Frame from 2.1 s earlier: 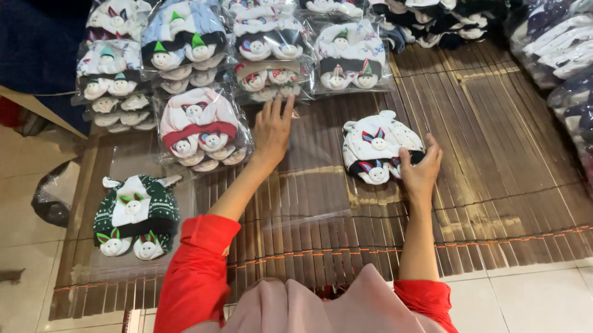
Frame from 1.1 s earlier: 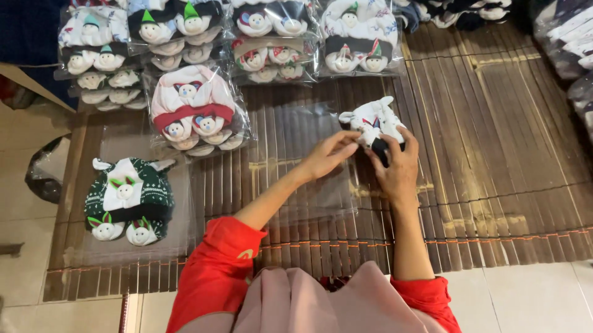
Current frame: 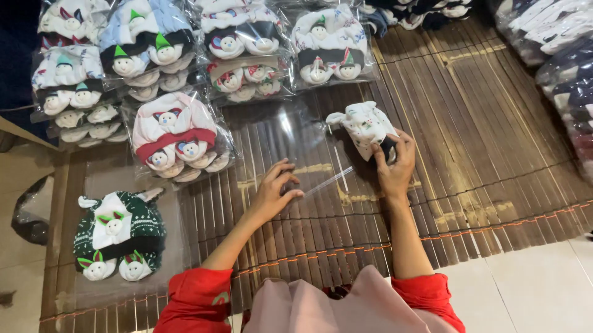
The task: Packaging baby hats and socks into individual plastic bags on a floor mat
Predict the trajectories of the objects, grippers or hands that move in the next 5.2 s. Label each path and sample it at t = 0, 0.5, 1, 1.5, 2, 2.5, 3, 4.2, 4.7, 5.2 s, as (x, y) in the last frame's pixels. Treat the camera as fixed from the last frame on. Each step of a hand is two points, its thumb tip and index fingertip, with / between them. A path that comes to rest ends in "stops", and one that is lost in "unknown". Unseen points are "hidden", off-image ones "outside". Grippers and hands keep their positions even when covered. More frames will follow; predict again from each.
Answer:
white bunny hat and socks set: (368, 130) (359, 132) (350, 150) (323, 209) (344, 185) (318, 174) (309, 171) (317, 172) (315, 167) (315, 167)
clear plastic bag: (298, 148) (290, 147) (285, 149) (287, 142) (288, 144) (290, 149) (292, 148) (306, 151) stops
left hand: (305, 194)/(299, 183) (305, 181)/(300, 182) (296, 178)/(301, 182) (299, 189)/(302, 177) (294, 189)/(308, 168) (301, 205)/(319, 184) (311, 204)/(307, 193) (302, 203)/(308, 172) (298, 190)/(308, 174) (337, 255)/(341, 218)
right hand: (371, 145)/(384, 135) (367, 147)/(378, 137) (356, 178)/(371, 166) (348, 239)/(347, 219) (357, 210)/(365, 195) (331, 207)/(332, 187) (331, 201)/(341, 179) (344, 191)/(353, 176) (344, 185)/(354, 176) (349, 193)/(348, 188)

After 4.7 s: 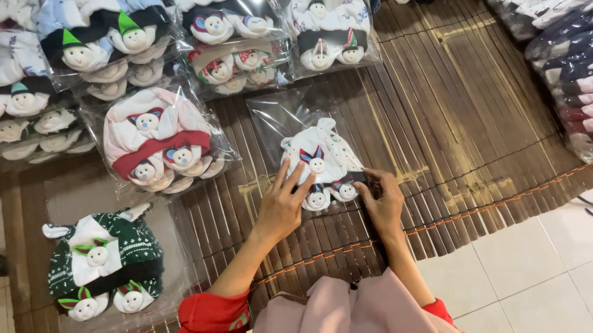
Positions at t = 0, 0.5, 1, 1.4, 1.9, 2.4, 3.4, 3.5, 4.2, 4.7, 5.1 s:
white bunny hat and socks set: (321, 165) (321, 166) (328, 184) (327, 181) (318, 165) (310, 149) (315, 151) (314, 151) (320, 155) (312, 151) (313, 150)
clear plastic bag: (304, 148) (306, 149) (311, 170) (311, 169) (313, 166) (312, 166) (315, 168) (312, 167) (317, 175) (313, 168) (314, 167)
left hand: (304, 191)/(314, 174) (352, 256)/(353, 217) (361, 282)/(350, 252) (354, 282)/(348, 258) (359, 288)/(364, 253) (359, 293)/(358, 251) (369, 283)/(373, 266) (356, 241)/(353, 210) (305, 195)/(296, 176) (291, 198)/(261, 166) (287, 192)/(260, 159)
right hand: (353, 182)/(365, 172) (360, 190)/(359, 186) (347, 234)/(339, 218) (330, 238)/(325, 212) (304, 223)/(308, 187) (301, 201)/(299, 171) (344, 218)/(344, 191) (347, 219)/(349, 191) (369, 221)/(368, 221) (359, 176)/(364, 161) (365, 174)/(371, 158)

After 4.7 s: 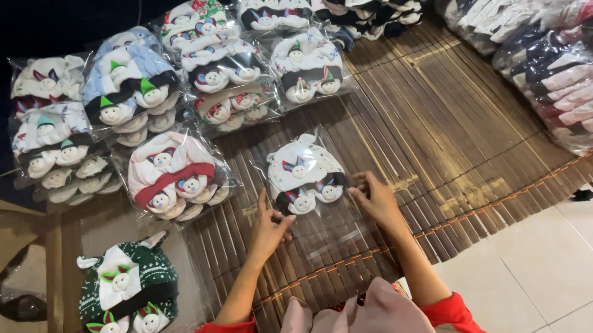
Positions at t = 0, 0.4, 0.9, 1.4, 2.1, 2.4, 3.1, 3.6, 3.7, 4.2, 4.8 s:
white bunny hat and socks set: (305, 173) (306, 172) (303, 169) (307, 177) (307, 180) (308, 178) (292, 179) (321, 157) stops
clear plastic bag: (310, 190) (311, 189) (304, 172) (307, 177) (307, 180) (308, 178) (294, 179) (325, 157) stops
large stack of assorted baby hats: (357, 17) (357, 17) (357, 17) (357, 17) (357, 17) (357, 17) (357, 17) (357, 17) (357, 17) outside outside
left hand: (290, 218)/(262, 193) (287, 214)/(262, 186) (270, 203)/(239, 180) (283, 221)/(282, 200) (276, 198)/(256, 182) (289, 206)/(264, 178) (277, 199)/(248, 181) (292, 165)/(271, 134) (307, 129)/(292, 93) (368, 2)/outside (353, 4)/outside
right hand: (352, 192)/(356, 179) (358, 190)/(361, 175) (355, 175)/(351, 177) (361, 207)/(356, 203) (343, 194)/(350, 175) (345, 194)/(351, 175) (359, 177)/(354, 161) (362, 61)/(362, 56) (354, 49)/(356, 47) (354, 23)/(360, 35) (348, 37)/(360, 38)

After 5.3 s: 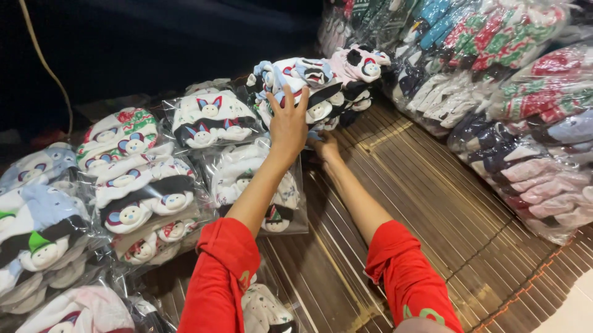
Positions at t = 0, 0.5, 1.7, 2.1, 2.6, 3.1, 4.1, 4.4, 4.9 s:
large stack of assorted baby hats: (298, 100) (299, 99) (346, 140) (409, 190) (434, 216) (411, 221) (413, 231) (433, 231) (433, 231)
bagged white floral hat sets: (252, 188) (256, 196) (263, 221) (268, 237) (268, 237) (268, 237) (268, 237) (267, 234) (271, 229)
light blue hat with red brim: (295, 78) (293, 80) (344, 116) (416, 165) (445, 193) (413, 204) (417, 213) (439, 218) (439, 218)
left hand: (298, 120)/(305, 87) (291, 125)/(301, 91) (341, 165)/(351, 138) (423, 217)/(434, 201) (443, 249)/(458, 228) (388, 218)/(373, 203) (258, 280)/(247, 255) (235, 269)/(206, 263) (238, 267)/(213, 252)
right hand: (306, 138)/(318, 132) (303, 127)/(317, 120) (361, 177)/(366, 165) (433, 232)/(439, 216) (532, 222)/(530, 211) (433, 220)/(440, 190) (420, 243)/(444, 211) (303, 226)/(300, 206) (271, 149)/(273, 145)

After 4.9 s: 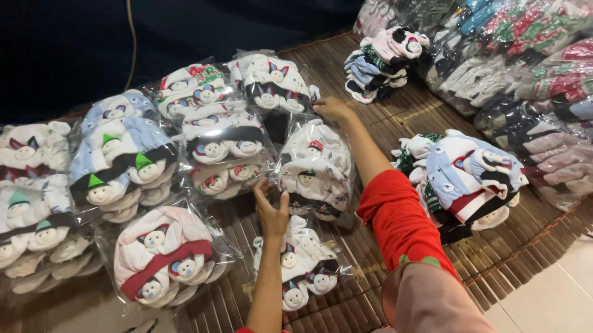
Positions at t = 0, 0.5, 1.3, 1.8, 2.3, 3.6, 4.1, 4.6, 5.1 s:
white bunny hat and socks set: (298, 263) (298, 263) (298, 263) (298, 263) (298, 263) (298, 263) (298, 263) (302, 268) (309, 274)
clear plastic bag: (300, 263) (300, 263) (300, 263) (300, 263) (300, 263) (300, 263) (300, 263) (302, 267) (310, 274)
bagged white floral hat sets: (315, 169) (316, 168) (317, 165) (328, 156) (322, 152) (304, 125) (304, 131) stops
light blue baby socks: (314, 94) (410, 105) (490, 176) stops
left hand: (288, 194)/(267, 180) (288, 194)/(266, 177) (295, 192)/(272, 182) (310, 180)/(293, 156) (274, 114)/(280, 105) (292, 100)/(279, 66) (308, 202)/(298, 172) (286, 289)/(260, 264) (288, 291)/(280, 280)
right hand: (312, 107)/(313, 104) (424, 110)/(433, 94) (343, 215)/(361, 199) (359, 172)/(371, 161) (351, 159)/(365, 156) (322, 116)/(335, 105) (328, 215)/(328, 195) (329, 280)/(340, 261) (339, 279)/(342, 250)

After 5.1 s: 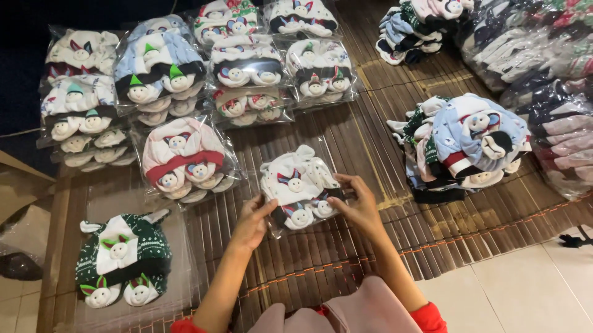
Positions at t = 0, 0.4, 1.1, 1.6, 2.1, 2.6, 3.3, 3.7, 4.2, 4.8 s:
white bunny hat and socks set: (300, 188) (300, 169) (411, 64) (388, 70) stops
clear plastic bag: (301, 188) (302, 169) (411, 64) (388, 70) stops
light blue baby socks: (486, 131) (486, 131) (486, 131) (486, 131) (486, 131) (486, 131) (491, 135) (541, 139) outside (411, 136)
light blue hat with red brim: (471, 132) (471, 132) (471, 132) (471, 132) (471, 132) (471, 132) (476, 135) (507, 124) outside (372, 138)
left hand: (280, 198)/(275, 191) (283, 190)/(277, 181) (276, 184)/(286, 172) (280, 183)/(292, 176) (281, 185)/(294, 177) (281, 183)/(293, 177) (283, 185)/(295, 178) stops
right hand: (326, 200)/(335, 177) (330, 192)/(340, 173) (405, 86)/(428, 84) (386, 77)/(403, 80) (373, 95)/(408, 91) (349, 111)/(364, 79) (471, 185)/(499, 131) (530, 139)/(538, 127) outside (400, 140)/(400, 143)

